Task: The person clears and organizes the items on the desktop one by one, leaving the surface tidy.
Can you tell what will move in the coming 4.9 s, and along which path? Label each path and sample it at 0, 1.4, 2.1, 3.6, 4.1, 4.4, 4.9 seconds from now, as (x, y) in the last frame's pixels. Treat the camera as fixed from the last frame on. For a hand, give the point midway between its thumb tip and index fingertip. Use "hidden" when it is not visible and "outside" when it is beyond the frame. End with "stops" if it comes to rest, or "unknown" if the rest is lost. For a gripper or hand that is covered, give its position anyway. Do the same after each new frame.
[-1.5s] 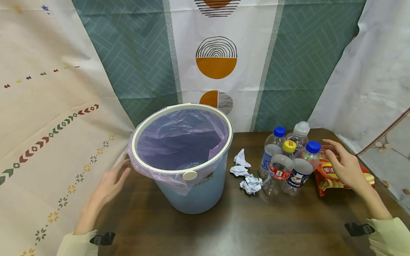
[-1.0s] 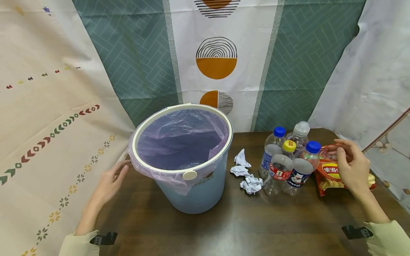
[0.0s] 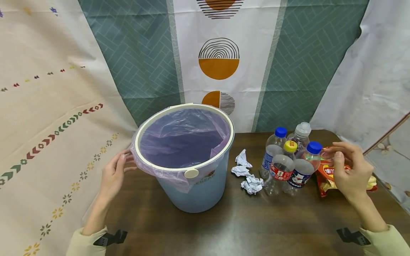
large crumpled white paper ball: (254, 183) (254, 183) (254, 183) (249, 180) (248, 173) (249, 168) (252, 158)
left hand: (124, 152) (130, 141) (134, 139) stops
right hand: (336, 147) (278, 175) (252, 188) (247, 181) (245, 172) (248, 167) (253, 158)

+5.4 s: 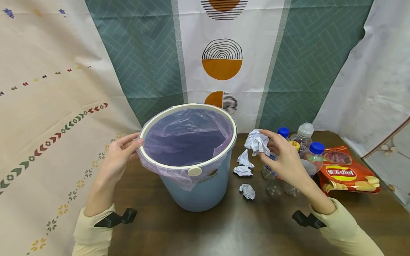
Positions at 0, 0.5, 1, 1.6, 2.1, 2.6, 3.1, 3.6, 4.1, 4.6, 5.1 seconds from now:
large crumpled white paper ball: (258, 142) (255, 125) (238, 119) (217, 129) (202, 159) stops
right hand: (259, 143) (257, 127) (239, 122) (220, 120) (222, 124) (243, 124) (246, 139) (244, 156) (241, 178) (242, 190) (244, 193)

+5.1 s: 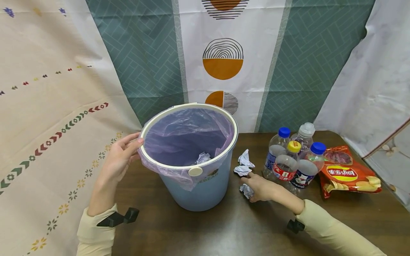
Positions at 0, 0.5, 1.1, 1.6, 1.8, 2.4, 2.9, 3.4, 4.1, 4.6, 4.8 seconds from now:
crumpled white paper ball: (247, 191) (246, 191) (245, 190) (246, 185) (247, 184) (252, 176) (252, 173) (249, 165) (251, 160) (252, 153) (253, 147)
right hand: (245, 193) (244, 196) (244, 194) (242, 188) (243, 187) (245, 177) (245, 174) (244, 167) (244, 159) (246, 152) (248, 146)

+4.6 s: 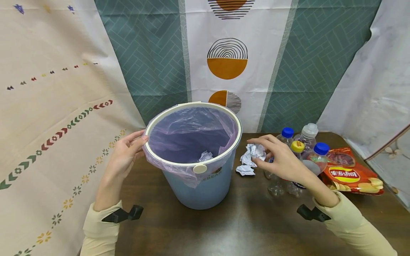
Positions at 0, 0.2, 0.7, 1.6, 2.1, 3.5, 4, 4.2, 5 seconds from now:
crumpled white paper ball: (257, 151) (258, 146) (258, 133) (233, 123) (218, 128) hidden hidden hidden hidden
right hand: (249, 151) (252, 145) (253, 133) (231, 123) (214, 128) (244, 131) (241, 149) (240, 154) (239, 170)

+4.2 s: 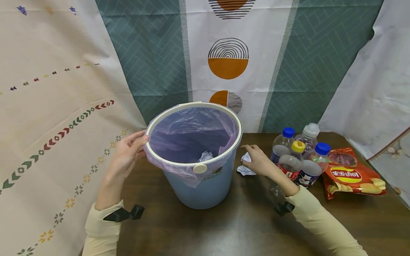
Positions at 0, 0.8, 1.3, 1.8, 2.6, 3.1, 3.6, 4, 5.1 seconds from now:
small crumpled white paper: (246, 171) (242, 169) (241, 174) (246, 168) (256, 155) (260, 130) (244, 110) (228, 106) hidden
right hand: (240, 154) (239, 170) (241, 179) (243, 169) (252, 157) (255, 132) (239, 112) (222, 111) (199, 108)

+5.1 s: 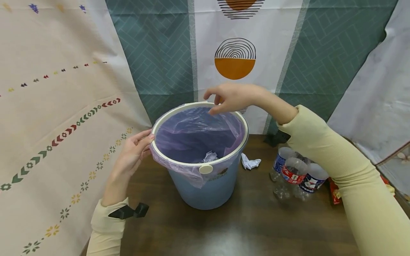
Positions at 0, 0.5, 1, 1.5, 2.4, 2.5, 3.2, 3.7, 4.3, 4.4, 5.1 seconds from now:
pointed crumpled white paper: (250, 163) (250, 163) (250, 163) (250, 163) (250, 163) (250, 163) (246, 163) (247, 166) (245, 170) (246, 171) (249, 172)
right hand: (206, 108) (234, 103) (246, 121) (251, 133) (245, 160) (245, 161) (242, 163) (246, 170) (242, 170) (243, 173) (244, 174)

